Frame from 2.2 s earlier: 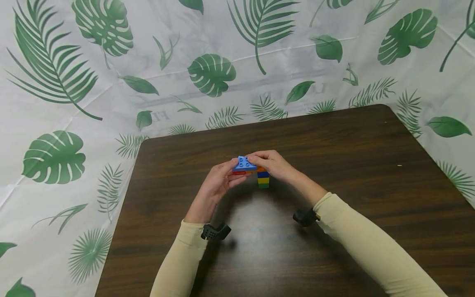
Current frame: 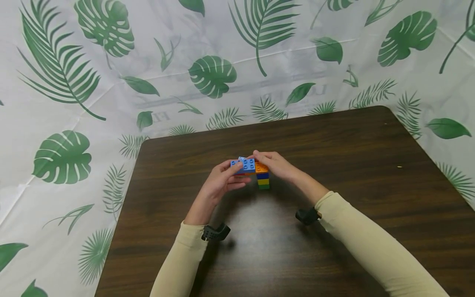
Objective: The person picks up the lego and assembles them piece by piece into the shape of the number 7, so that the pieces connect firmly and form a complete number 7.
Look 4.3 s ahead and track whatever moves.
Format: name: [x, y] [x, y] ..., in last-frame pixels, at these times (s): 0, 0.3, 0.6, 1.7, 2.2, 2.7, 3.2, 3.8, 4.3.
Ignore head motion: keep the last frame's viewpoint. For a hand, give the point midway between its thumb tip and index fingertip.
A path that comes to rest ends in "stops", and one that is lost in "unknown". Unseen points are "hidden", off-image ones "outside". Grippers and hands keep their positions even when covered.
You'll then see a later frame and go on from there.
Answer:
multicolored lego assembly: [252, 168] [246, 169] [244, 169] [244, 169] [245, 169] [245, 169] [245, 169] [245, 169] [263, 172]
red lego piece: hidden hidden hidden hidden hidden hidden hidden [231, 174] [245, 172]
small pale blue lego brick: [243, 158] [243, 158] [243, 158] [268, 162] [257, 162] [253, 165] [253, 165] [253, 165] [262, 163]
left hand: [245, 163] [241, 167] [240, 168] [240, 169] [241, 168] [241, 168] [240, 168] [235, 167] [241, 168]
right hand: [254, 156] [257, 159] [253, 167] [271, 164] [260, 166] [255, 169] [255, 170] [255, 170] [266, 159]

